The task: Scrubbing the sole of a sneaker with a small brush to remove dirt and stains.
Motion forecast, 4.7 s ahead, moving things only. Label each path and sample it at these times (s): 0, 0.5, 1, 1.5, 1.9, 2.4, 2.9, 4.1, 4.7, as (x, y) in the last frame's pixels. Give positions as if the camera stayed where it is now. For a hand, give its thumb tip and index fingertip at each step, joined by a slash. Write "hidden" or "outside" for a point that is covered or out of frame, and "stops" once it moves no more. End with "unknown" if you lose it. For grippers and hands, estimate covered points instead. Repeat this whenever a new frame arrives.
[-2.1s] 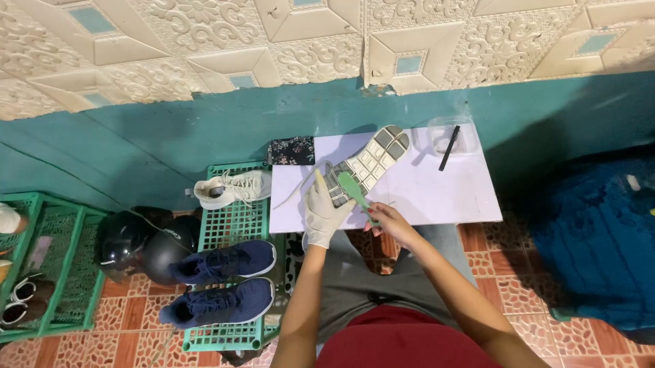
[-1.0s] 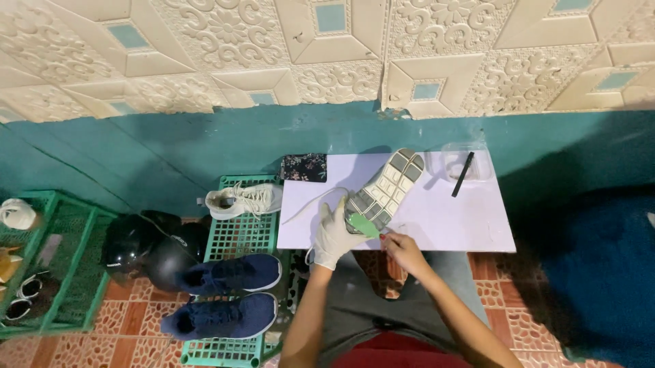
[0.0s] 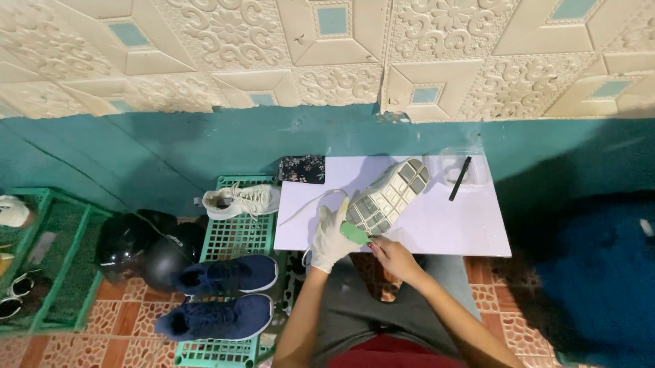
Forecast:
small green scrub brush: (360, 237) (390, 210) (359, 233) (384, 211) (374, 227) (368, 233) (365, 237) (405, 219) outside
right hand: (371, 244)/(371, 252) (400, 223)/(390, 234) (370, 242)/(374, 249) (393, 227)/(389, 231) (377, 240)/(385, 245) (375, 243)/(383, 243) (369, 248)/(375, 248) (406, 230)/(405, 245) outside

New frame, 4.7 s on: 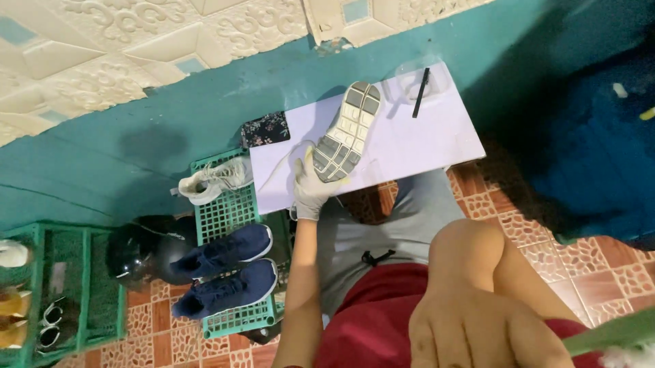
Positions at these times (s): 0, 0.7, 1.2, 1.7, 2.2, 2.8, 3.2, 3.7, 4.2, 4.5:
small green scrub brush: (614, 335) (371, 156) (354, 166) (372, 138) (379, 128) (373, 130) (364, 136) (370, 125) (379, 114) (382, 112)
left hand: (347, 180)/(310, 148) (345, 180)/(311, 145) (347, 176)/(308, 138) (338, 176)/(283, 156) (351, 140)/(320, 119) (356, 157)/(326, 117) (353, 159)/(315, 123) (351, 161)/(311, 126) stops
right hand: (417, 264)/(400, 304) (360, 169)/(364, 182) (364, 176)/(368, 174) (381, 151)/(387, 151) (386, 142)/(390, 139) (380, 141)/(386, 139) (373, 144)/(379, 141) (376, 137)/(382, 135) (384, 128)/(389, 129) (387, 127)/(391, 128)

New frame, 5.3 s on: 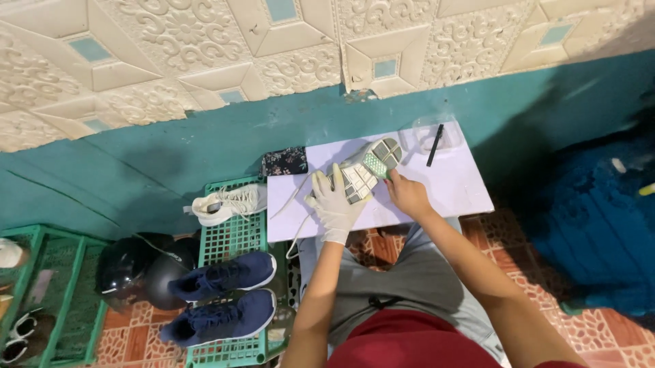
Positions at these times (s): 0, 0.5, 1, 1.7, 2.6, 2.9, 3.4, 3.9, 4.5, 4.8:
small green scrub brush: (380, 170) (396, 147) (377, 171) (383, 171) (389, 164) (388, 166) (375, 181) (382, 172) (373, 183) (375, 180)
right hand: (387, 182)/(392, 179) (401, 161)/(400, 161) (388, 183)/(390, 177) (392, 183)/(395, 178) (396, 177)/(401, 178) (394, 179)/(399, 179) (384, 190)/(389, 187) (391, 183)/(394, 181) (382, 192)/(387, 190) (385, 190)/(390, 188)

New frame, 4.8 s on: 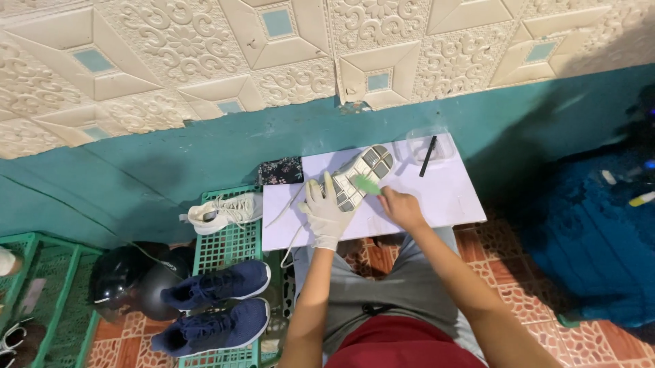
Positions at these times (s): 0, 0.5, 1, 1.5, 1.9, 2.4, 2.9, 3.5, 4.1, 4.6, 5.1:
small green scrub brush: (370, 187) (380, 177) (368, 189) (371, 186) (372, 184) (367, 190) (372, 184) (368, 191) (369, 189) (376, 182) (381, 177)

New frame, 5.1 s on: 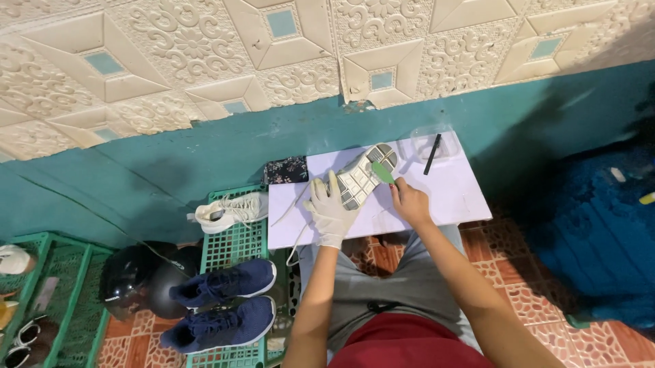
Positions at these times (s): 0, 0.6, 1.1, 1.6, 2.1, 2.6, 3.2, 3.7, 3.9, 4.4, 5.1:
small green scrub brush: (386, 176) (385, 177) (382, 179) (378, 185) (376, 186) (381, 182) (375, 188) (382, 180) (384, 176) (375, 186) (382, 179)

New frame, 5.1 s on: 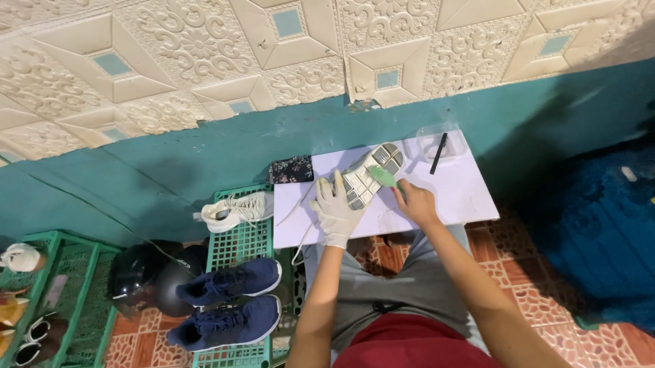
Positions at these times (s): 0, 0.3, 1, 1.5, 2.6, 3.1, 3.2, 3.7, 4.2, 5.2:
white sneaker with gray grid sole: (367, 177) (367, 176) (368, 179) (368, 177) (367, 177) (366, 176) (360, 174) (355, 172) (363, 176) (365, 176)
small green scrub brush: (387, 179) (392, 174) (380, 190) (393, 175) (391, 176) (387, 180) (393, 175) (381, 188) (382, 188) (391, 174)
left hand: (366, 203)/(337, 170) (367, 201)/(337, 170) (369, 203)/(337, 172) (369, 202)/(338, 171) (368, 201)/(338, 171) (372, 201)/(334, 171) (369, 199)/(328, 174) (364, 197)/(323, 174) (369, 202)/(331, 174) (371, 202)/(332, 175)

